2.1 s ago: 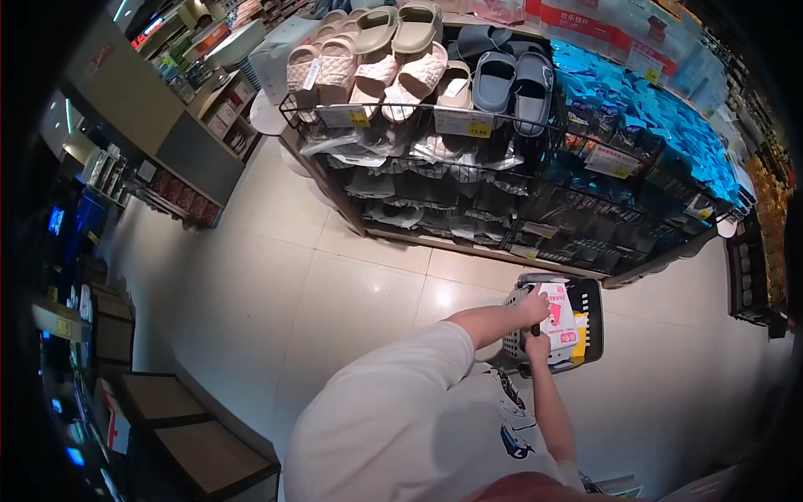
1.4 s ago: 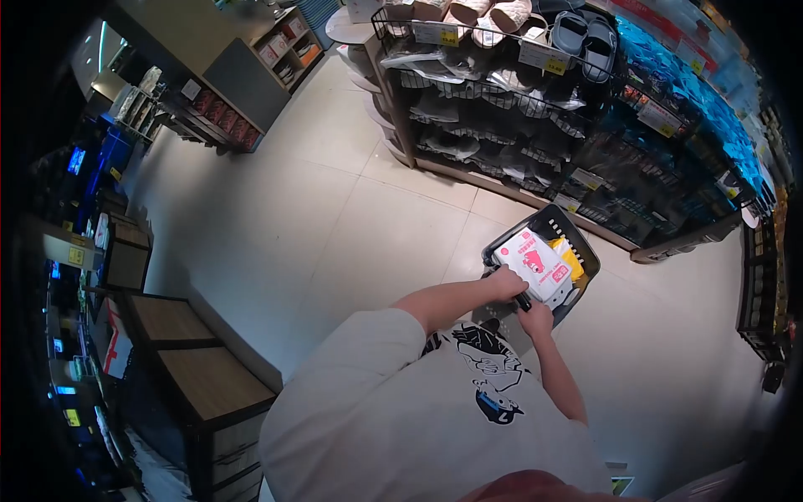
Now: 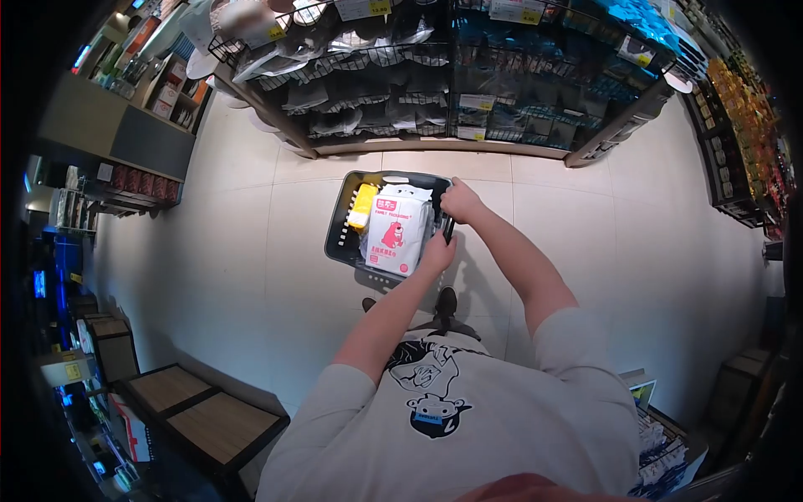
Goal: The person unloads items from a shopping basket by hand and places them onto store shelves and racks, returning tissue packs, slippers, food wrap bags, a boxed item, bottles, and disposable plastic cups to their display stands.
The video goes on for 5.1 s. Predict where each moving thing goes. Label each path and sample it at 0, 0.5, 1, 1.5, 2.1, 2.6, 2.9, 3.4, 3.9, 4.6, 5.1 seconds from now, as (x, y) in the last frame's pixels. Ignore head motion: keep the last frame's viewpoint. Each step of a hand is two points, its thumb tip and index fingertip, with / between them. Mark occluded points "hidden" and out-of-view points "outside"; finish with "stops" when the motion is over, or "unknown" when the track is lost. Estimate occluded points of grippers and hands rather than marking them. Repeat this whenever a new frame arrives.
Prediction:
dark gray wheeled shopping basket: (386, 226) (360, 224) (321, 220) (274, 201) (249, 181) (242, 169) (241, 156) (243, 144) (244, 133) (246, 121) (247, 119)
left hand: (455, 234)/(445, 233) (409, 214)/(400, 218) (334, 208)/(330, 211) (259, 191)/(258, 199) (223, 176)/(221, 179) (208, 168)/(208, 171) (202, 158)/(203, 157) (202, 146)/(204, 147) (203, 132)/(205, 132) (207, 115)/(211, 115) (207, 111)/(209, 115)
right hand: (458, 210)/(457, 211) (403, 189)/(403, 190) (333, 184)/(333, 184) (265, 174)/(266, 175) (225, 170)/(228, 169) (215, 162)/(218, 160) (211, 151)/(213, 150) (207, 139)/(209, 139) (210, 126)/(213, 126) (212, 110)/(214, 110) (210, 111)/(213, 109)

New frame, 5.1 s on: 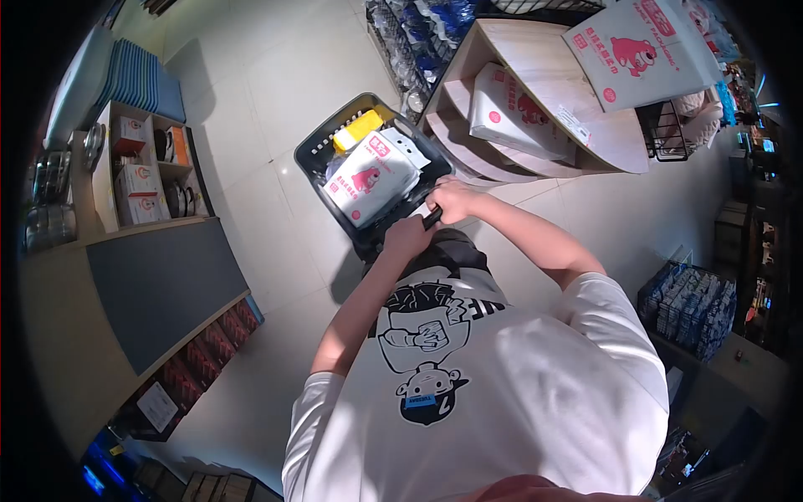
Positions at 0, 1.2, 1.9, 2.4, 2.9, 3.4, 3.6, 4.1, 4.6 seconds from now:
dark gray wheeled shopping basket: (373, 169) (370, 161) (372, 165) (367, 148) (367, 148) (367, 148) (367, 148) (367, 148) (369, 158)
white tissue pack with pink bear: (373, 177) (368, 171) (325, 138) (536, 46) (644, 60) (628, 43) (624, 44) (614, 47) (614, 47)
left hand: (438, 227)/(420, 227) (414, 225)/(401, 220) (415, 225)/(405, 211) (434, 167)/(450, 143) (578, 134)/(573, 118) (594, 108)/(581, 90) (590, 107)/(575, 90) (492, 171)/(485, 156) (419, 223)/(405, 219)
right hand: (444, 222)/(435, 210) (411, 150)/(418, 164) (336, 121)/(348, 123) unknown

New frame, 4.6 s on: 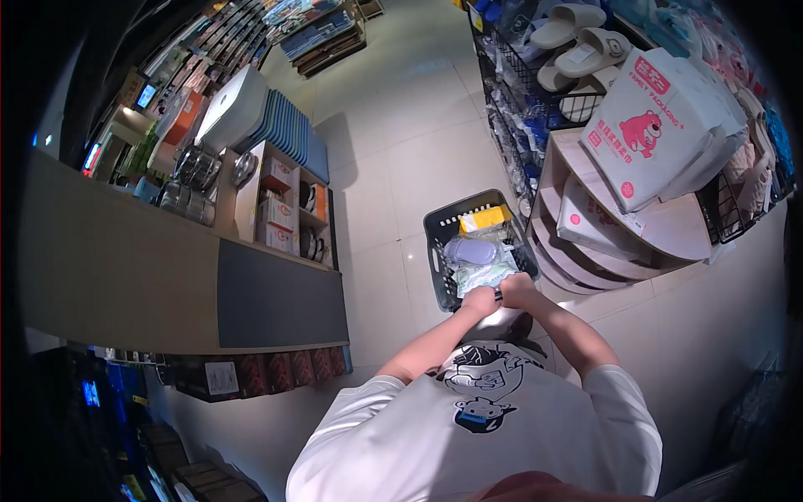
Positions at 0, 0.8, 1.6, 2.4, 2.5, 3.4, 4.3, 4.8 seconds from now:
dark gray wheeled shopping basket: (478, 251) (477, 243) (458, 204) (431, 166) (429, 158) (423, 126) (430, 102) (430, 91)
left hand: (501, 303)/(492, 299) (485, 292)/(479, 286) (471, 228)/(465, 226) (424, 163)/(422, 164) (418, 155)/(416, 156) (392, 116)/(393, 116) (395, 82)/(397, 83) (395, 73)/(400, 73)
right hand: (504, 302)/(508, 295) (506, 284)/(508, 278) (490, 217)/(492, 212) (444, 156)/(447, 155) (434, 151)/(438, 150) (401, 105)/(405, 105) (403, 77)/(407, 79) (404, 69)/(408, 71)

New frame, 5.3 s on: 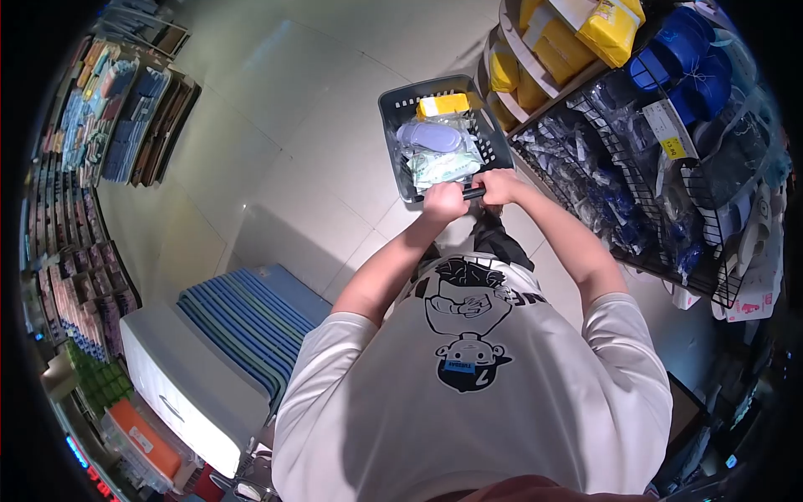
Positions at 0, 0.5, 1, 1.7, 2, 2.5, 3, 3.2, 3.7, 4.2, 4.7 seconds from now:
dark gray wheeled shopping basket: (443, 142) (449, 111) (443, 106) (440, 110) (440, 117) (461, 142) (487, 161) (497, 165) (503, 154) (482, 150) (458, 148)
lavender slippers in clear plastic: (429, 136) (434, 127) (426, 132) (417, 140) (434, 129) (545, 153) (602, 182) (624, 149) (618, 110) stops
left hand: (464, 199)/(459, 196) (466, 200)/(458, 195) (462, 193)/(456, 189) (461, 205)/(456, 194) (460, 203)/(452, 196) (451, 214)/(446, 205) (441, 217)/(435, 211) (446, 218)/(440, 212) (452, 217)/(453, 205) (445, 216)/(444, 206) (436, 218)/(429, 216)
right hand: (488, 202)/(478, 190) (468, 142)/(465, 132) (444, 137)/(451, 126) (421, 140)/(431, 143) (447, 129)/(451, 133) (556, 215)/(553, 188) (587, 229)/(595, 209) (618, 171)/(627, 166) (653, 114)/(649, 108) (630, 133)/(626, 139) (452, 222)/(457, 210)

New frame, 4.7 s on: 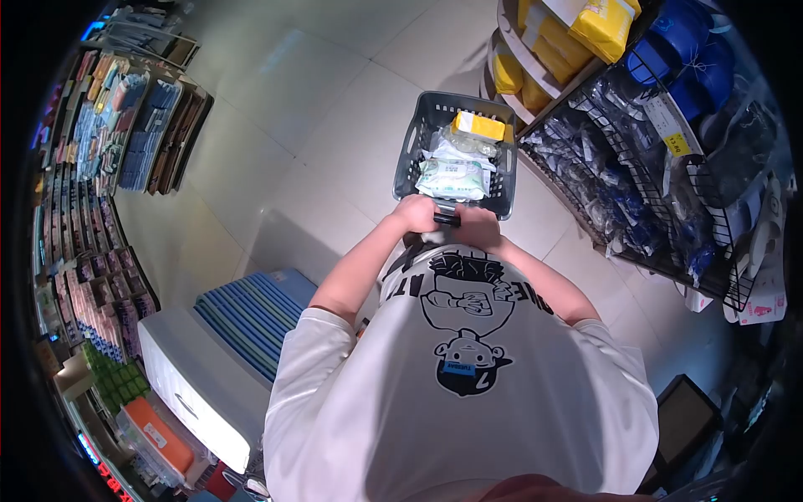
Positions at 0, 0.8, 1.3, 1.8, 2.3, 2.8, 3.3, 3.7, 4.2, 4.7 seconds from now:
yellow and white tissue pack: (479, 125) (479, 125) (479, 125) (479, 125) (479, 125) (460, 127) (444, 98) (424, 49) (402, 87) (433, 90)
green and white plastic packet: (453, 178) (453, 178) (453, 178) (454, 161) stops
left hand: (437, 225)/(431, 223) (451, 224)/(449, 219) (456, 204)/(455, 193) (431, 159)/(430, 161) (422, 108)/(420, 110) (432, 104)/(428, 107) (412, 58)/(403, 65) (357, 3)/(344, 10) (350, 3)/(334, 12) outside
right hand: (452, 228)/(458, 216) (476, 222)/(479, 218) (480, 196)/(483, 194) (484, 195)/(488, 191) (480, 188)/(484, 182) (477, 180)/(485, 174) (478, 195)/(483, 192) (470, 169)/(474, 152) (444, 91)/(443, 76) (429, 110)/(434, 95)

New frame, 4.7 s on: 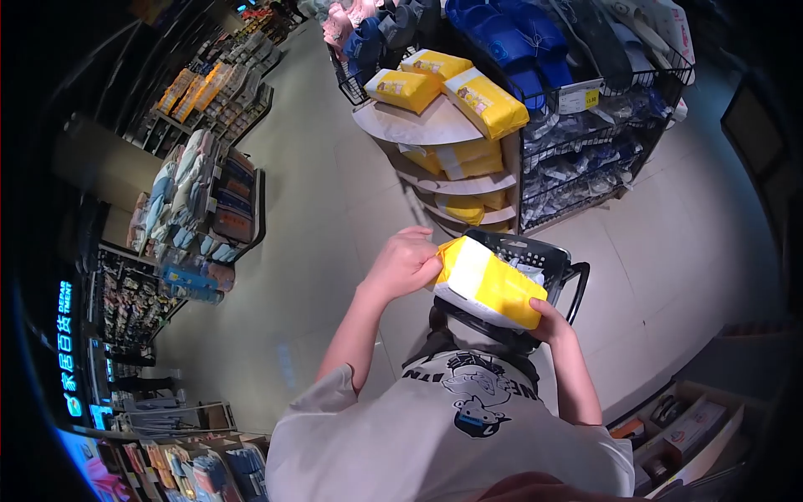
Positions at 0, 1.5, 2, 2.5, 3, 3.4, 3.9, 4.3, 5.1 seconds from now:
dark gray wheeled shopping basket: (514, 279) (514, 279) (514, 279) (514, 279) (502, 288) (504, 296) (503, 292) (502, 292) (448, 286)
yellow and white tissue pack: (489, 285) (436, 156) (461, 119) stops
left hand: (433, 256)/(425, 262) (367, 137)/(381, 133) (420, 144)/(423, 120) (402, 201)/(400, 210) (380, 339)/(381, 336) (459, 352)/(463, 348) (573, 331)/(566, 308) (583, 310)/(574, 303) (500, 290)/(491, 287)
right hand: (536, 303)/(511, 289) (407, 185)/(432, 144) (434, 146)/(452, 125) (496, 235)/(500, 239) (568, 295)/(573, 293) (574, 299)/(579, 287) (571, 289)/(579, 263) (584, 297)/(565, 271) (496, 269)/(495, 266)

